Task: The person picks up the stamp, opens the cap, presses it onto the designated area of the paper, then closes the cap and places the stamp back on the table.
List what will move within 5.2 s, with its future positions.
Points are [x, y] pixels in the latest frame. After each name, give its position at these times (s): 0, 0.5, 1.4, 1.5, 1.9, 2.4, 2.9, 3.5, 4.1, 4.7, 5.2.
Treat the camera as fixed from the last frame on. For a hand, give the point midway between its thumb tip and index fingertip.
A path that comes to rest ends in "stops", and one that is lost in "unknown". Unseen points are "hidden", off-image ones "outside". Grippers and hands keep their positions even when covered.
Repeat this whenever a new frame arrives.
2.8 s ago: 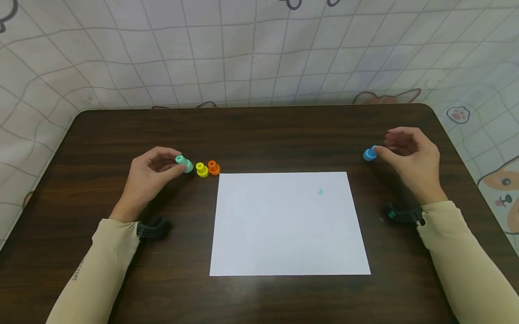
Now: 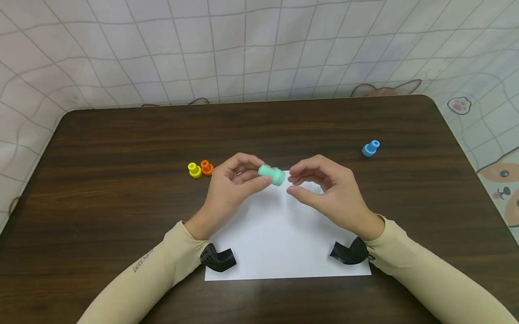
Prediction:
mint green stamp: [271, 174] [276, 179] [278, 181] [278, 181] [279, 182] [278, 183] [279, 183] [288, 179] [286, 166] [297, 163] [301, 173]
mint green stamp cap: [281, 179] [287, 182] [290, 184] [290, 184] [291, 184] [291, 185] [291, 185] [301, 182] [337, 173] [373, 173] [381, 179]
left hand: [265, 174] [270, 178] [274, 182] [273, 181] [274, 182] [274, 184] [275, 184] [282, 179] [283, 166] [295, 163] [300, 172]
right hand: [290, 183] [286, 186] [287, 186] [287, 186] [288, 187] [288, 189] [288, 188] [296, 185] [334, 176] [367, 175] [376, 182]

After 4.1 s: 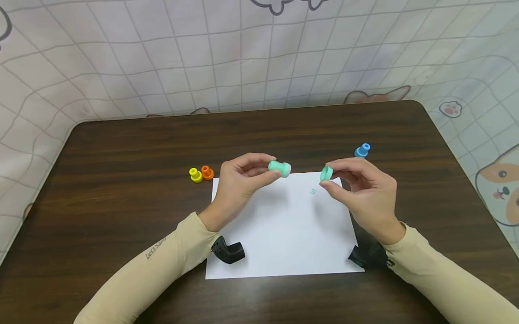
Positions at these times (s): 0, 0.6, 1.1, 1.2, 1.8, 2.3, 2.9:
mint green stamp: [280, 167] [290, 165] [295, 175] [297, 177] [298, 186] stops
mint green stamp cap: [326, 173] [360, 172] [368, 179] [368, 179] [368, 179] [366, 179] [362, 175]
left hand: [276, 168] [288, 166] [294, 174] [296, 177] [297, 184] stops
right hand: [323, 176] [354, 175] [363, 181] [364, 181] [364, 182] [362, 181] [358, 178]

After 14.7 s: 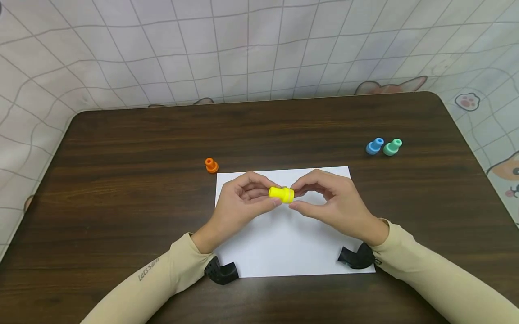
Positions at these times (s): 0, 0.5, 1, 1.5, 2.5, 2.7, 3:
yellow stamp cap: [291, 196] [292, 198] [293, 199] [294, 199] [296, 194] [297, 193] [302, 186]
right hand: [291, 199] [291, 201] [290, 203] [292, 202] [295, 197] [296, 195] [302, 189]

